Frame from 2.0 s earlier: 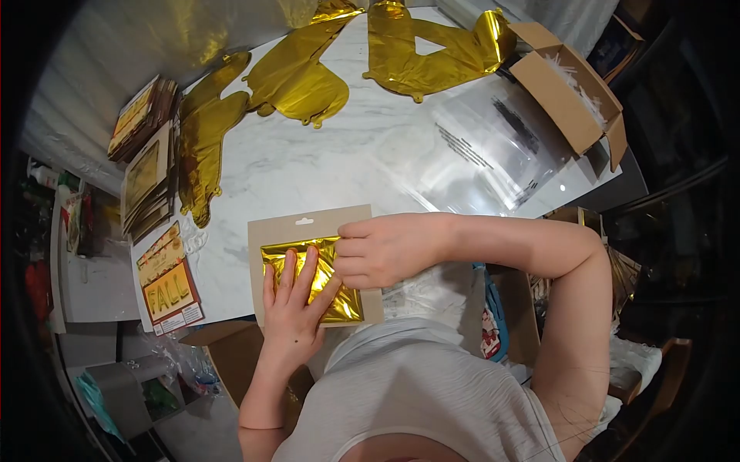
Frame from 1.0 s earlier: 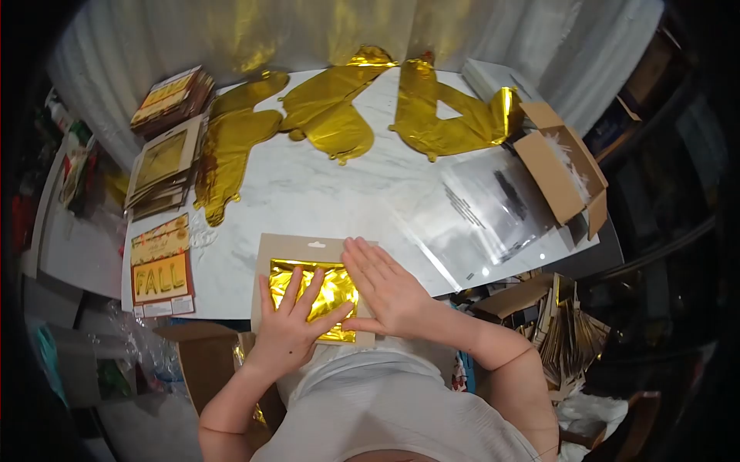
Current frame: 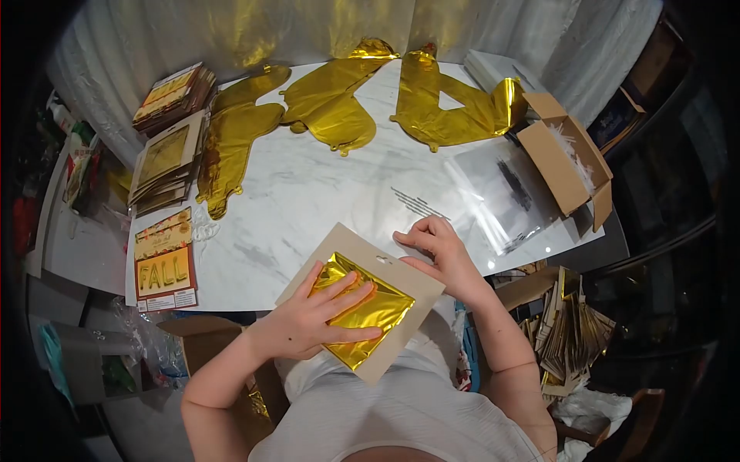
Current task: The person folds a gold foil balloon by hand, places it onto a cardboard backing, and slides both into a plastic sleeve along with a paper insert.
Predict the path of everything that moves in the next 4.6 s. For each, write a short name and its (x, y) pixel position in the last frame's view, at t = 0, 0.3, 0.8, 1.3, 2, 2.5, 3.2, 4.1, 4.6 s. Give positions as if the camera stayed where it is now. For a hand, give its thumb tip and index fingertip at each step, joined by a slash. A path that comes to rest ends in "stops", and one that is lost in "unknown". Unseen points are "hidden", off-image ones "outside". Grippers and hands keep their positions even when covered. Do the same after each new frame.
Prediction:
cardboard backing with folded gold balloon: (360, 301) (371, 315) (364, 299) (360, 291) (356, 295) (361, 310) (358, 308) (394, 293) (407, 295)
clear plastic sleeve: (421, 209) (420, 209) (415, 211) (422, 209) (416, 229) (417, 238) (402, 249) (414, 267) (415, 287)
left hand: (333, 333)/(381, 334) (334, 344)/(387, 354) (331, 328)/(390, 330) (339, 330)/(388, 327) (333, 329)/(386, 332) (343, 338)/(389, 345) (348, 343)/(392, 346) (390, 329)/(422, 324) (401, 336)/(435, 325)
right hand: (402, 266)/(399, 235) (405, 260)/(398, 238) (410, 247)/(402, 232) (424, 267)/(418, 257) (411, 290)/(402, 272) (410, 313)/(401, 303) (404, 302)/(390, 282) (410, 319)/(385, 291) (476, 302)/(458, 288)

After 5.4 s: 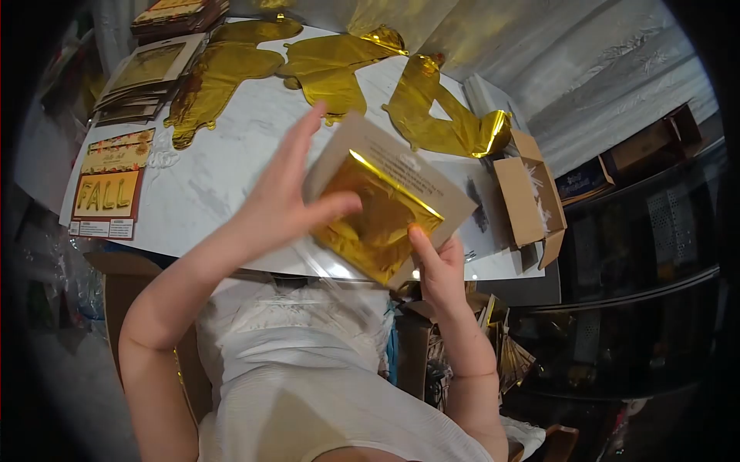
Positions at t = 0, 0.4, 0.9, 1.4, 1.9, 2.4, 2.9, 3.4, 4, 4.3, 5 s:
cardboard backing with folded gold balloon: (384, 202) (355, 196) (356, 202) (354, 199) (353, 190) (315, 224) (310, 223) (311, 217) (312, 214) (312, 212) (288, 201)
clear plastic sleeve: (377, 210) (353, 202) (354, 207) (351, 205) (351, 197) (315, 229) (310, 227) (311, 222) (312, 219) (312, 217) (289, 207)
clear plastic sleeve: hidden (352, 251) (352, 251) (352, 251) (352, 251) hidden hidden hidden hidden hidden (367, 238)
left hand: (357, 227)/(348, 117) (307, 194)/(312, 158) (297, 211)/(305, 195) (285, 164)/(303, 159) (301, 174)/(305, 160) (265, 225)/(256, 171) (299, 289)/(290, 215) (290, 271)/(293, 219) (288, 271)/(281, 244) (286, 282)/(301, 245) (274, 240)/(283, 195)
right hand: (410, 232)/(404, 218) (385, 223)/(380, 212) (414, 224)/(413, 184) (421, 221)/(415, 205) (388, 225)/(407, 196) (363, 232)/(372, 195) (339, 280)/(338, 256) (329, 269)/(326, 253) (342, 269)/(337, 261) (344, 266)/(337, 257) (380, 292)/(375, 246)

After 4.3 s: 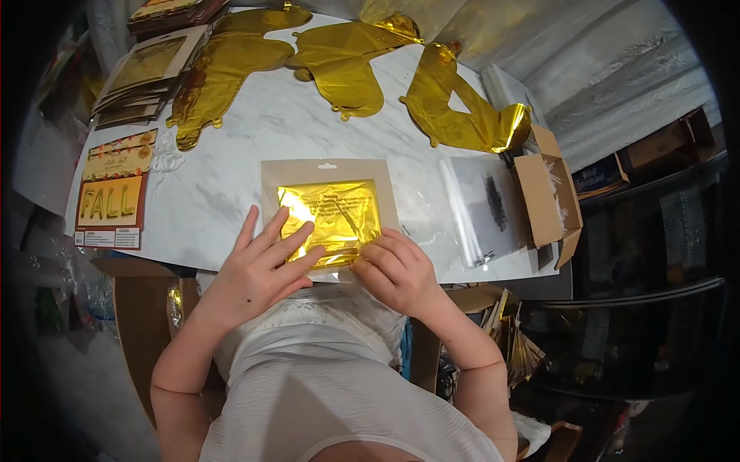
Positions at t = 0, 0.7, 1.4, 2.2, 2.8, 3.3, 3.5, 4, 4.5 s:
cardboard backing with folded gold balloon: (330, 216) (304, 205) (315, 192) (324, 206) stops
clear plastic sleeve: (330, 222) (305, 211) (318, 200) (326, 214) stops
clear plastic sleeve: hidden (388, 245) (482, 228) (487, 208) stops
thin clear plastic straw: hidden hidden hidden hidden (400, 262) (371, 251) (361, 249) hidden hidden
left hand: (303, 289)/(319, 252) (290, 247)/(298, 199) (334, 233)/(336, 174) (367, 261)/(388, 204) (361, 248)/(369, 211) (360, 242)/(371, 207) (357, 240)/(381, 202) (358, 242)/(384, 204) unknown
right hand: (363, 272)/(356, 263) (400, 296)/(396, 251) (484, 220)/(490, 199) (562, 181)/(559, 169) (421, 273)/(429, 264) (395, 250)/(406, 248) (394, 260)/(398, 247) (394, 251)/(399, 244) (407, 276)/(411, 269)

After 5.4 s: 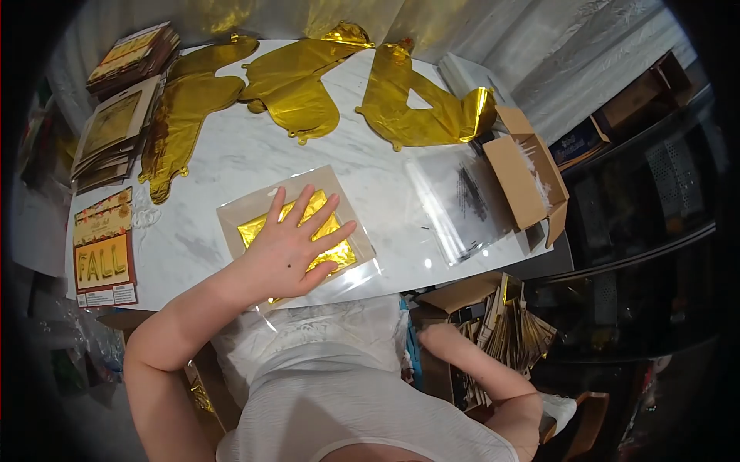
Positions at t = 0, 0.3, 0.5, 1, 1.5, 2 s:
cardboard backing with folded gold balloon: (296, 233) (304, 245) (301, 247) (307, 259) (302, 274) (279, 283)
clear plastic sleeve: (299, 240) (305, 251) (303, 252) (307, 259) (302, 274) (279, 283)
left hand: (332, 265)/(351, 225) (339, 276)/(368, 231) (299, 294)/(302, 256) (273, 314)/(263, 308) (298, 334)/(306, 327) (298, 345)/(313, 313)
right hand: (430, 342)/(428, 341) (391, 322)/(396, 290) (361, 307)/(359, 274) (367, 292)/(376, 287) (386, 284)/(377, 280) (402, 289)/(399, 282)

